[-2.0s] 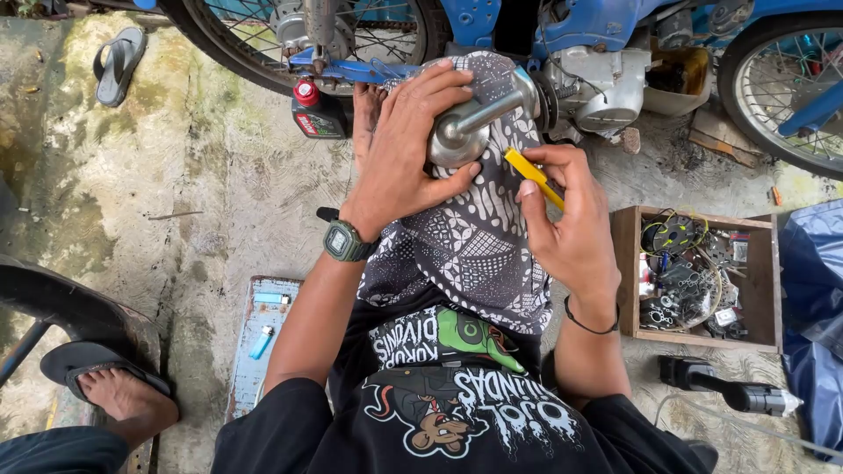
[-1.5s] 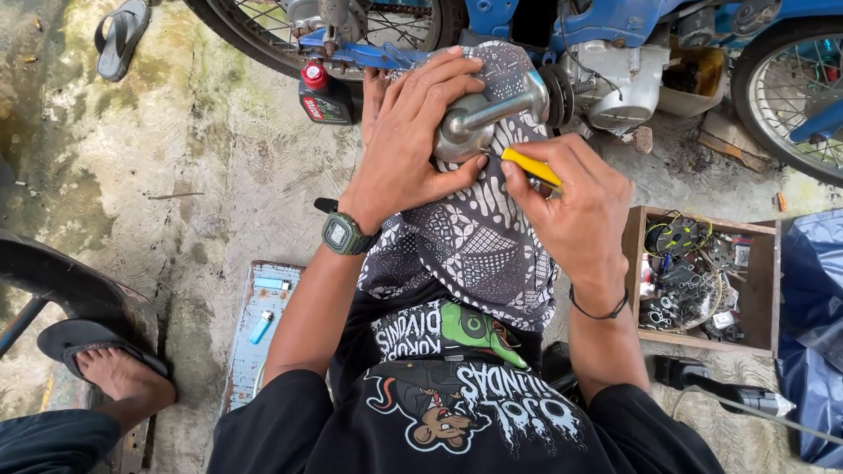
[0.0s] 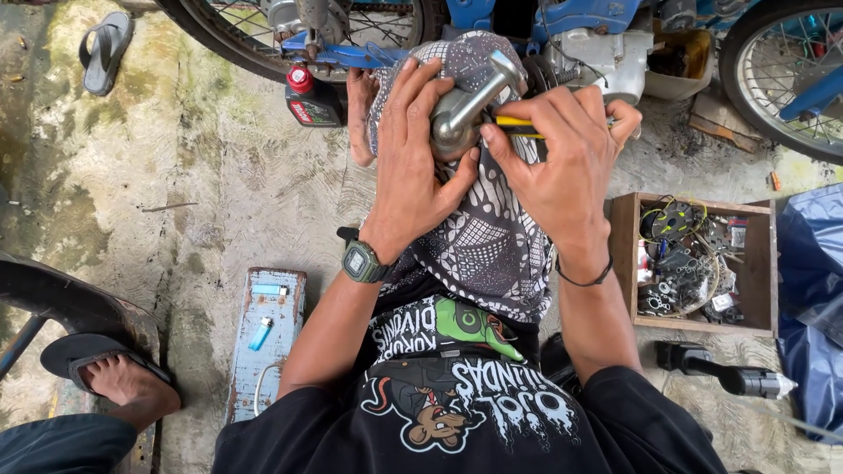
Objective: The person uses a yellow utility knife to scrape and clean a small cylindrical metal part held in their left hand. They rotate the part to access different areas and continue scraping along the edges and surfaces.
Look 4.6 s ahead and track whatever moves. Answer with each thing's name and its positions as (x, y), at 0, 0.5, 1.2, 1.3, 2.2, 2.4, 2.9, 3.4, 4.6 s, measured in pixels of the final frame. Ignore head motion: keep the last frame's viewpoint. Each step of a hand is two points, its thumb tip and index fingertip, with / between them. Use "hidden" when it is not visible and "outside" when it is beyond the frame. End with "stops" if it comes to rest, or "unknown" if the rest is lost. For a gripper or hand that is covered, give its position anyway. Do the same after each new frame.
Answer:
yellow utility knife: (533, 124) (538, 118) (535, 131) (538, 121) (539, 125) (545, 131) (550, 124) stops
left hand: (474, 145)/(452, 81) (471, 141)/(444, 85) (470, 137)/(442, 84) (471, 137)/(440, 84) (471, 134)/(442, 79) (472, 134)/(439, 80) stops
right hand: (481, 122)/(502, 121) (485, 113)/(504, 120) (470, 128)/(491, 130) (477, 117)/(500, 119) (471, 123)/(494, 119) (468, 127)/(493, 125) (469, 121)/(494, 121) (471, 115)/(499, 116) (464, 124)/(494, 122)

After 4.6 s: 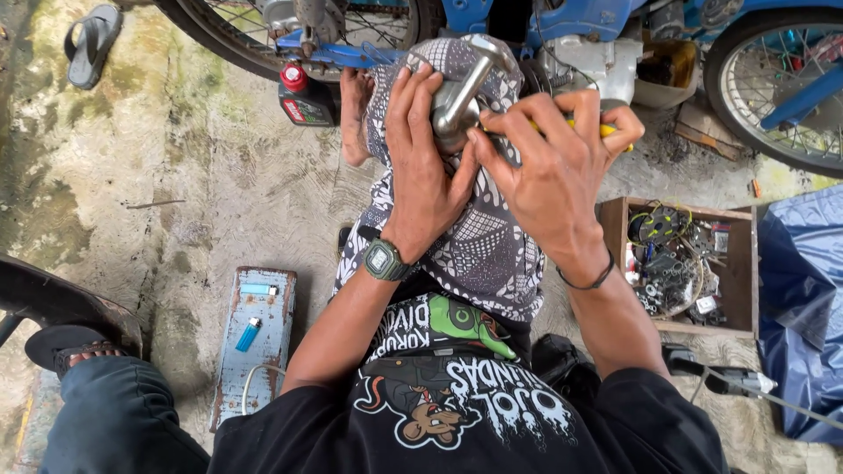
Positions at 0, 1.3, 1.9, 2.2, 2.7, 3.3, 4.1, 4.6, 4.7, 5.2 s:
bent metal pipe with flanges: (460, 104) (455, 101) (456, 102) (455, 103) (456, 109) (452, 107) (451, 92) stops
yellow utility knife: (548, 125) (541, 124) (543, 119) (545, 123) (542, 120) (543, 118) (537, 134) stops
left hand: (470, 130)/(435, 80) (470, 130)/(431, 77) (471, 132)/(433, 79) (469, 134)/(432, 81) (470, 141)/(434, 82) (464, 142)/(432, 81) (447, 132)/(429, 74) stops
right hand: (463, 124)/(493, 122) (460, 128)/(485, 123) (471, 116)/(493, 119) (472, 119)/(494, 122) (475, 116)/(495, 117) (479, 111)/(495, 112) (475, 126)/(491, 129) (469, 128)/(489, 129) (467, 132)/(486, 131) (477, 125)/(492, 124)

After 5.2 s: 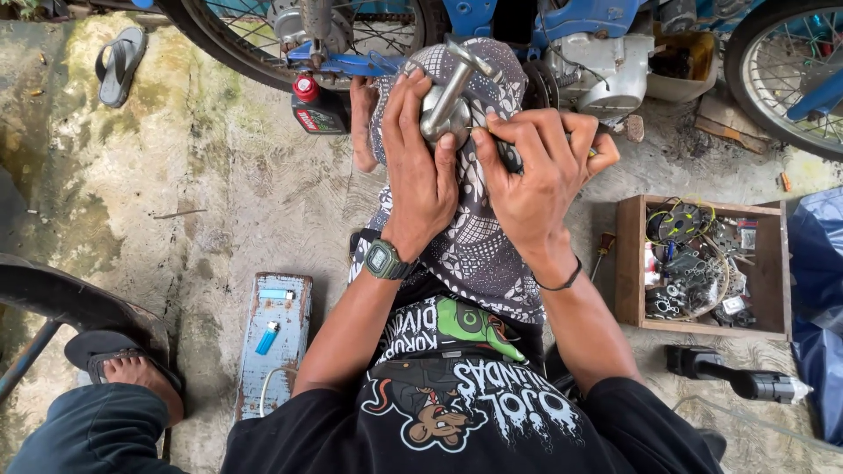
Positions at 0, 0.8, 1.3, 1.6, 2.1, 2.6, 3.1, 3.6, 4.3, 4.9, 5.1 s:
left hand: (445, 136)/(423, 81) (448, 138)/(426, 88) (443, 139)/(425, 89) (443, 141)/(426, 91) (444, 137)/(426, 88) (445, 139)/(430, 89) (445, 138)/(429, 86) (459, 144)/(432, 91) (464, 141)/(432, 90) (464, 145)/(438, 96) (465, 144)/(438, 97)
right hand: (474, 129)/(491, 128) (478, 125)/(493, 128) (467, 137)/(487, 138) (471, 134)/(488, 137) (466, 131)/(486, 136) (477, 117)/(495, 121) (469, 125)/(488, 128) (466, 124)/(487, 137) (472, 117)/(498, 122) (470, 110)/(493, 116) (465, 120)/(497, 121)

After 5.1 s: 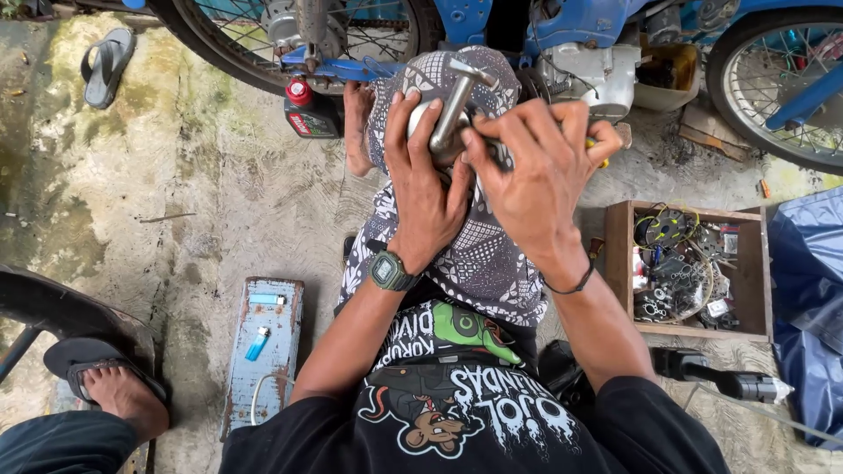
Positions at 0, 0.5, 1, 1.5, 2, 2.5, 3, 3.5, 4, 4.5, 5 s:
right hand: (461, 128)/(493, 130) (473, 112)/(487, 119) (468, 121)/(491, 129) (474, 106)/(493, 118) (468, 119)/(485, 125) (468, 117)/(483, 125) (463, 115)/(482, 122) (459, 131)/(483, 136) (463, 122)/(486, 127) (462, 135)/(487, 140) (466, 110)/(490, 118)

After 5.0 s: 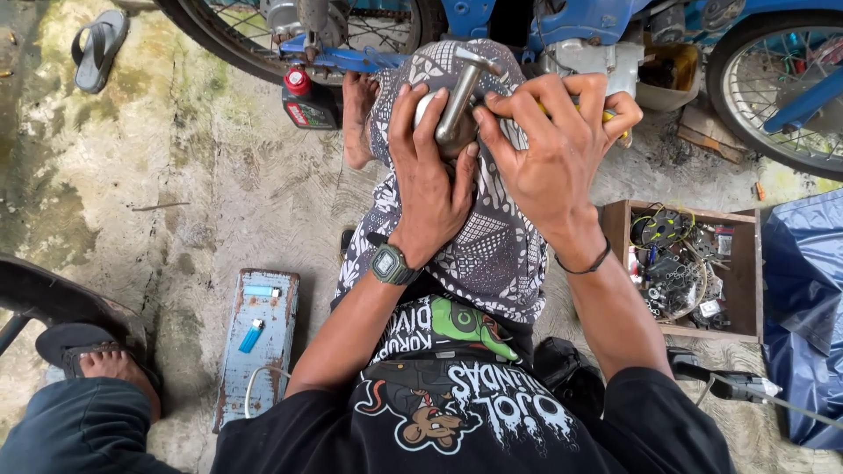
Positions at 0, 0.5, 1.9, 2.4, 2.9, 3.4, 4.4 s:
bent metal pipe with flanges: (456, 104) (453, 105) (450, 108) (450, 103) (440, 96) (426, 89) (422, 87)
yellow utility knife: (551, 111) (543, 128) (537, 111) (536, 110) (523, 117) (511, 115) (516, 112)
left hand: (468, 142)/(440, 95) (466, 141)/(437, 95) (478, 145)/(456, 82) (475, 143)/(456, 84) (443, 109)/(452, 77) (429, 97)/(441, 60) (424, 97)/(436, 63)
right hand: (473, 98)/(498, 107) (471, 126)/(495, 128) (478, 102)/(489, 109) (474, 109)/(490, 109) (474, 110)/(482, 112) (454, 111)/(470, 114) (456, 105)/(468, 110)

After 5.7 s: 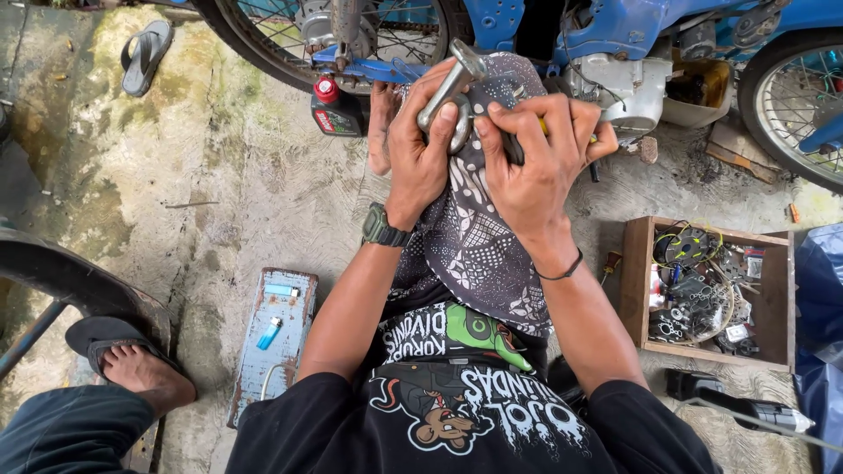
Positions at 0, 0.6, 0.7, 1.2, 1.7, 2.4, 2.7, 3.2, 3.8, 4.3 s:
left hand: (451, 105)/(461, 74) (445, 101)/(455, 72) (445, 101)/(455, 69) (445, 103)/(453, 68) (444, 102)/(452, 65) (443, 105)/(451, 69) (444, 104)/(455, 74) (459, 100)/(474, 74) (468, 94)/(480, 74) (465, 93)/(477, 72)
right hand: (482, 114)/(493, 122) (477, 116)/(489, 126) (474, 126)/(489, 134) (480, 114)/(491, 127) (473, 124)/(485, 132) (478, 113)/(489, 121) (468, 127)/(486, 132) (481, 104)/(496, 112) (472, 120)/(492, 126) (476, 113)/(501, 125)

